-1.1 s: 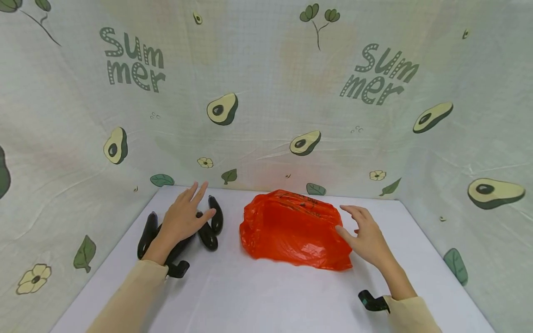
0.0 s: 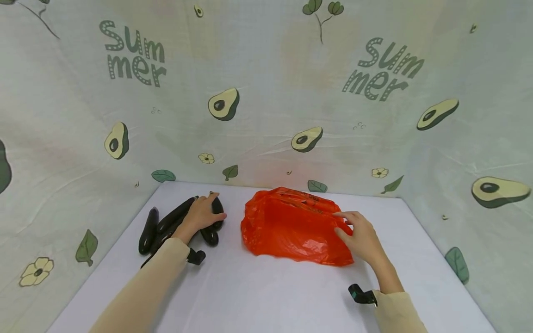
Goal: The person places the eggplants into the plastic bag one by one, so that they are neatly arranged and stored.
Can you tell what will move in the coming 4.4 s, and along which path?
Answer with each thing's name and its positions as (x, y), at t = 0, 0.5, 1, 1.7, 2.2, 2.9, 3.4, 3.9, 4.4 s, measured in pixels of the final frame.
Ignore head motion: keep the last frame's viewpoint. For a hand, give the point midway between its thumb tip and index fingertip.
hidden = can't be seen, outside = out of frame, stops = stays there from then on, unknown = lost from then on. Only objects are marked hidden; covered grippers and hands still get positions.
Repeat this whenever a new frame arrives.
dark purple eggplant: (217, 210) (220, 208) (224, 207) (230, 206) (227, 201) (231, 200) (254, 213) (270, 226) (286, 227)
left hand: (220, 206) (222, 212) (225, 211) (227, 210) (221, 202) (223, 204) (245, 217) (265, 230) (285, 229)

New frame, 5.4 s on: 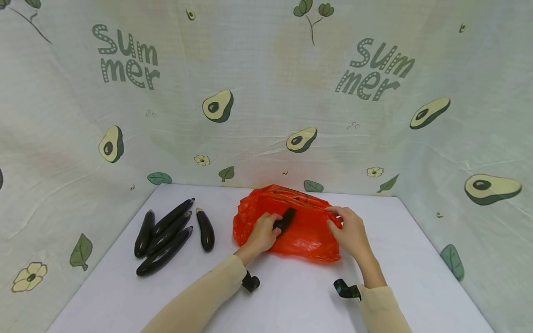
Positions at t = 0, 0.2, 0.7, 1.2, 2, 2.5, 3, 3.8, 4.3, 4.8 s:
dark purple eggplant: (283, 223) (281, 221) (273, 218) (265, 217) (265, 214) stops
left hand: (283, 227) (281, 226) (272, 225) (262, 222) (260, 216) (225, 211) (208, 224) (206, 231) stops

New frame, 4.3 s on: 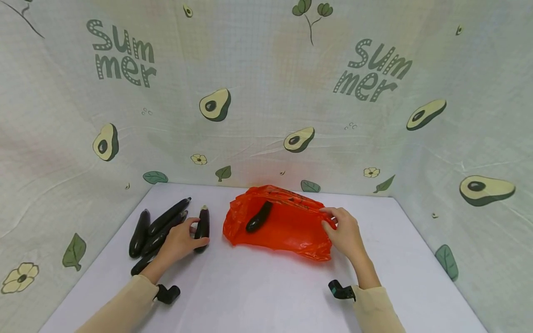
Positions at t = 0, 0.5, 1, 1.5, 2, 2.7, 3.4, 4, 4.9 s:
dark purple eggplant with pale stem: (202, 229) (204, 228) (204, 218) (230, 224) (257, 225) (268, 223) (265, 218) (260, 217) (260, 217)
left hand: (201, 234) (201, 233) (201, 226) (225, 232) (254, 235) (268, 228) (266, 227) (259, 225) (257, 222)

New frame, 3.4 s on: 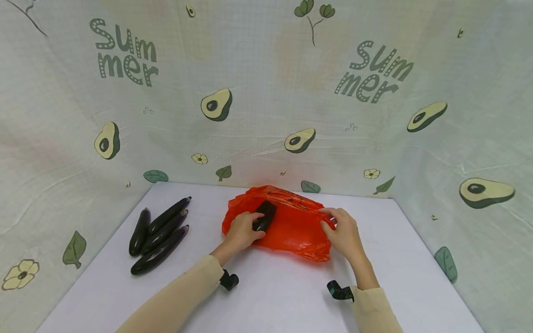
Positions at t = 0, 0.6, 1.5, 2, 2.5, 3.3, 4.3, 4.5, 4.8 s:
dark purple eggplant: (140, 231) (140, 231) (140, 231) (140, 231) (140, 231) (140, 231) (139, 231) (140, 226) (147, 215)
left hand: (266, 227) (259, 225) (258, 222) (227, 206) (187, 202) (150, 214) (134, 233) (134, 230) (141, 220)

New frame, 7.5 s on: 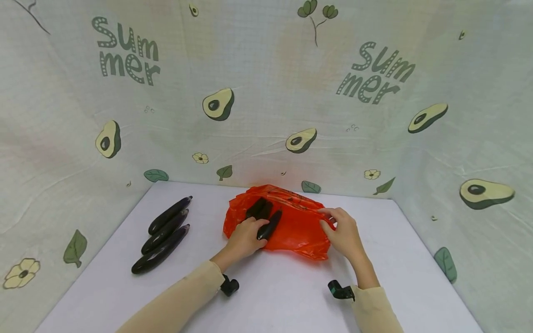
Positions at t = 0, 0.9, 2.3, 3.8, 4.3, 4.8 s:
left hand: (269, 234) (268, 231) (261, 225) (164, 211) (160, 216) (156, 223)

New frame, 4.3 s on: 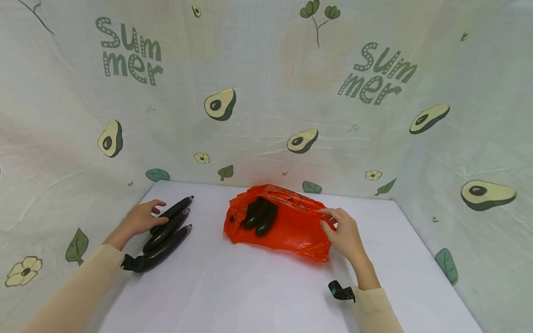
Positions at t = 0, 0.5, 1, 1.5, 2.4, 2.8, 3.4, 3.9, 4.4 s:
long dark purple eggplant: (172, 213) (172, 214) (170, 214) (176, 204) (218, 219) (242, 224) (270, 228) (279, 227) (278, 227)
left hand: (162, 216) (158, 222) (156, 223) (163, 213) (206, 229) (229, 235) (264, 236) (277, 234) (278, 234)

